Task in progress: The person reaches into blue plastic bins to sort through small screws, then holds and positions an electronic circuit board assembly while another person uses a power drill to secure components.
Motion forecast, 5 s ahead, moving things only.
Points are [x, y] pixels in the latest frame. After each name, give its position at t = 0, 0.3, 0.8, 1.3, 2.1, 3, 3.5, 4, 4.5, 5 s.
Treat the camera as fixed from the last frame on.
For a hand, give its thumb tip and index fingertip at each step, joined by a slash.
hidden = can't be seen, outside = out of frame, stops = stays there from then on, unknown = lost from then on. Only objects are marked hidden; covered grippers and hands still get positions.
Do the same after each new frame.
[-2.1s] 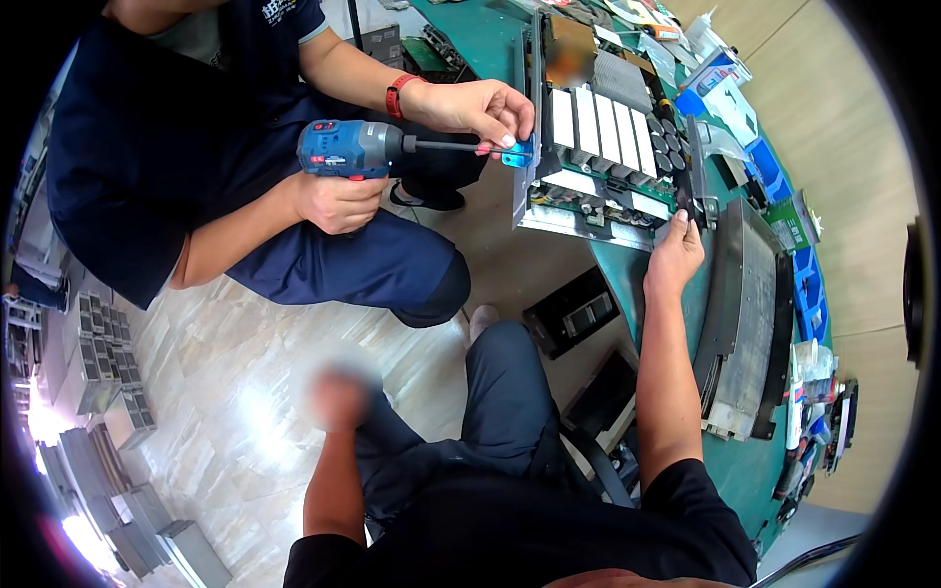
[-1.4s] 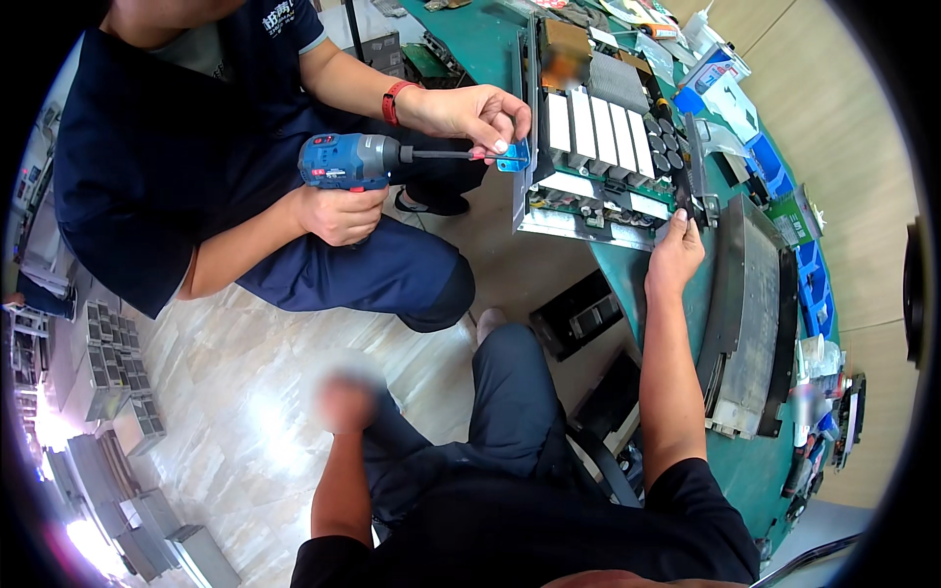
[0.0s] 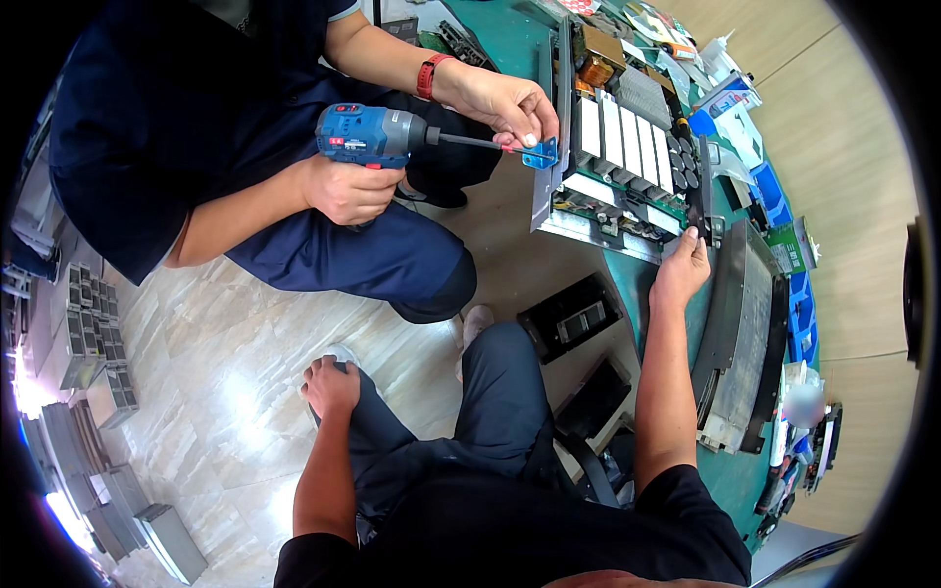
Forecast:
right hand: [693, 228]/[678, 230] [692, 228]/[676, 230] [688, 229]/[672, 237] [692, 229]/[675, 238] [678, 224]/[667, 218] stops

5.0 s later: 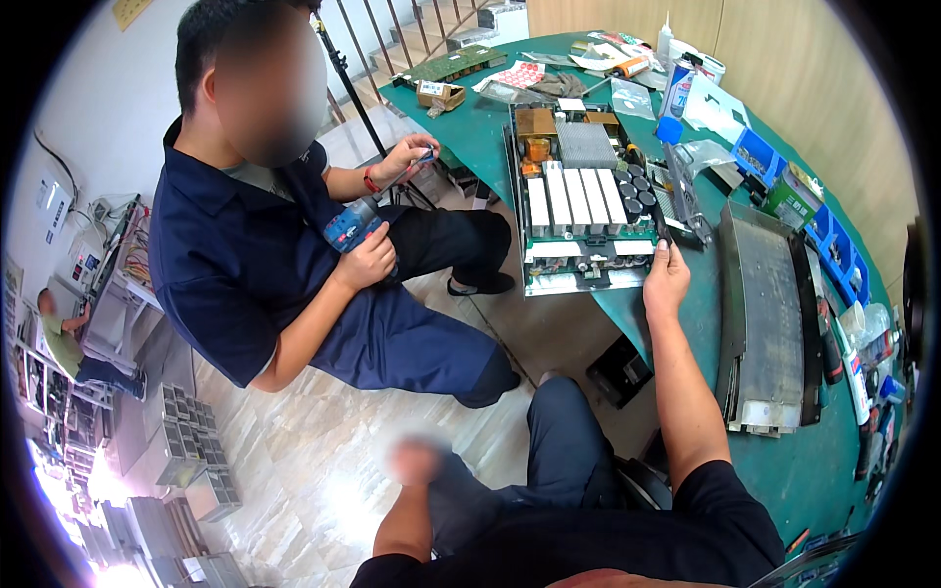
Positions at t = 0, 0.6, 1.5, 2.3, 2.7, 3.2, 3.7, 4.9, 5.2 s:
green and gold tin can: [793, 196] [793, 196] [793, 196] [793, 196] [793, 196] [793, 196] [792, 189] [799, 245] [801, 241]
circuit board assembly in metal chassis: [582, 194] [577, 195] [567, 201] [573, 220] [567, 210] [682, 118] stops
left hand: [429, 443]/[417, 441] [430, 443]/[417, 441] [420, 445]/[406, 445] [422, 453]/[409, 451] [449, 450]/[441, 445] [437, 413]/[433, 422] [493, 387]/[481, 397] [598, 325]/[559, 348] [680, 247]/[664, 261]
right hand: [661, 242]/[660, 233] [660, 242]/[659, 231] [650, 248]/[652, 236] [662, 268]/[663, 257] [647, 283]/[654, 269] [764, 203]/[759, 196] [814, 185]/[818, 179] [812, 250]/[821, 223] [809, 241]/[819, 219]

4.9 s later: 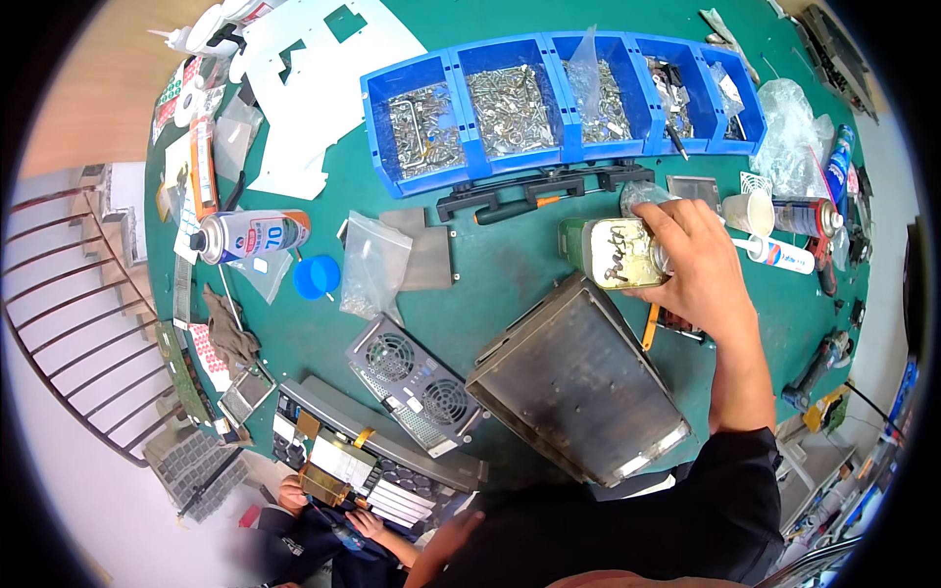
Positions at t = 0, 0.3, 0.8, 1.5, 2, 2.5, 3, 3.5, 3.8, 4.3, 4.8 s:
green and gold tin can: [612, 251] [612, 254] [614, 255] [613, 256] [614, 256] [615, 253] [634, 252] stops
small clear zip bag: [585, 76] [585, 76] [585, 76] [585, 76] [585, 76] [585, 76] [585, 76] [615, 65] [669, 50] [630, 83] [655, 72]
left hand: [479, 513]/[477, 516] [470, 484]/[470, 480] [481, 294]/[478, 275] [531, 297]/[538, 278] [529, 301]/[538, 278] [516, 296]/[527, 276] [507, 297]/[516, 278] [516, 296]/[528, 278] stops
right hand: [639, 285]/[644, 213] [628, 283]/[638, 211] [629, 282]/[638, 212] [631, 290]/[640, 212] [630, 293]/[640, 211] [627, 294]/[632, 212] [671, 263]/[679, 177] [636, 54]/[631, 47] [695, 49]/[685, 38] [655, 80]/[640, 67] [604, 116]/[579, 105]

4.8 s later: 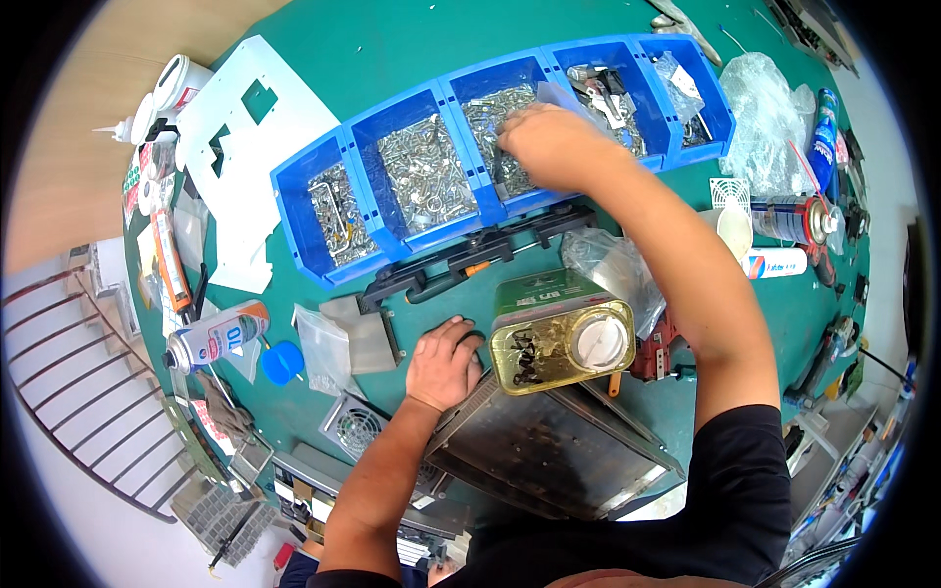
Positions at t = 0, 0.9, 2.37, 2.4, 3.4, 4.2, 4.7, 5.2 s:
right hand: [537, 152]/[509, 142] [544, 164]/[528, 166] [530, 153]/[507, 146] [534, 158]/[514, 155] [537, 163]/[505, 143] [540, 154]/[513, 141] [516, 133]/[511, 122] [418, 175]/[413, 166]

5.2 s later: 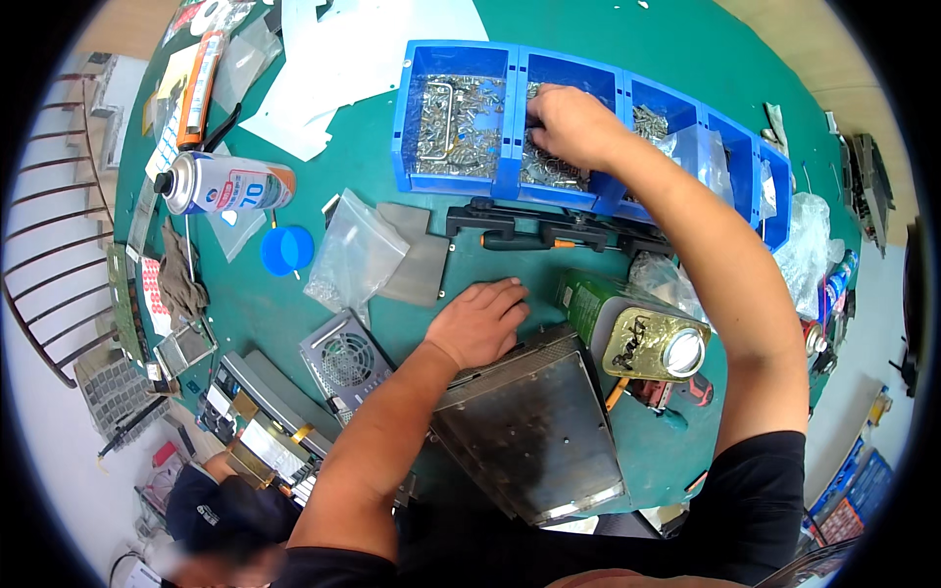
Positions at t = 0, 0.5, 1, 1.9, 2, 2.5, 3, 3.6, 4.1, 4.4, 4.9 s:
row of blue plastic screw bins: [610, 135] [610, 135] [610, 135] [610, 135] [610, 135] [607, 152] [607, 175] stops
U-shaped metal handle: [444, 119] [444, 119] [444, 119] [438, 153] [440, 154] [439, 221] [439, 221] [439, 221] [439, 221] [439, 221] [458, 176]
right hand: [540, 134]/[534, 123] [544, 124]/[541, 120] [491, 93]/[484, 92] [507, 114]/[491, 118] [514, 114]/[501, 121] [527, 204]/[529, 209] [500, 167]/[468, 140] [479, 167]/[470, 161] [521, 225]/[512, 225] [497, 177]/[474, 169] [501, 157]/[473, 152]

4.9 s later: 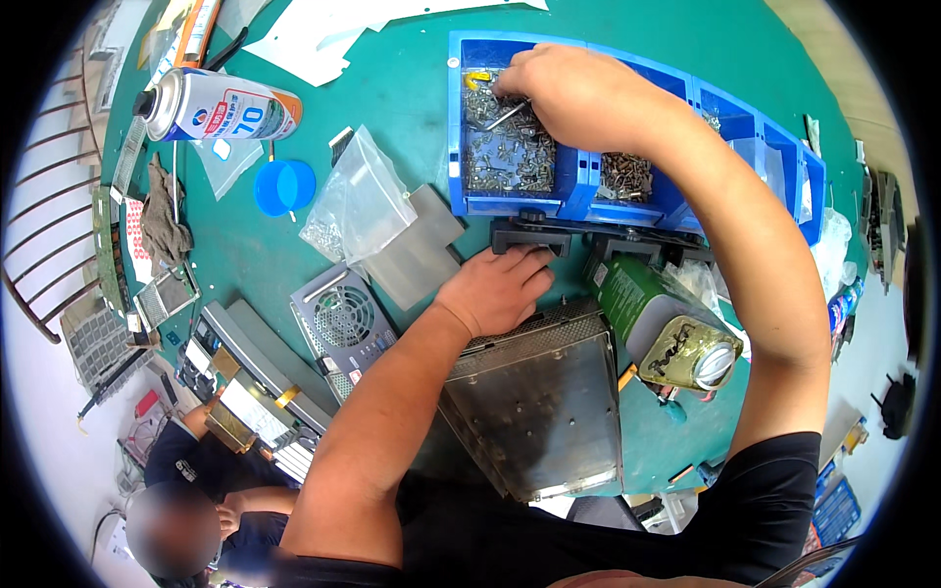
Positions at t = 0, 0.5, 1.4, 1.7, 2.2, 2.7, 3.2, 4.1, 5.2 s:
small clear zip bag: [757, 166] [757, 166] [757, 166] [757, 166] [757, 166] [757, 166] [757, 166] [750, 180] [717, 170]
left hand: [530, 299]/[547, 273] [530, 298]/[548, 274] [529, 299]/[546, 276] [525, 297]/[542, 275] [518, 293]/[538, 275] [515, 289]/[537, 273] [514, 290]/[536, 274] [513, 291]/[534, 274] [505, 288]/[525, 273]
right hand: [549, 105]/[515, 96] [544, 166]/[513, 171] [596, 77]/[589, 76] [661, 123]/[650, 119] [632, 174]/[611, 165] [633, 170]/[606, 146] [618, 199]/[607, 191] [775, 145]/[788, 108] [814, 139]/[788, 164]

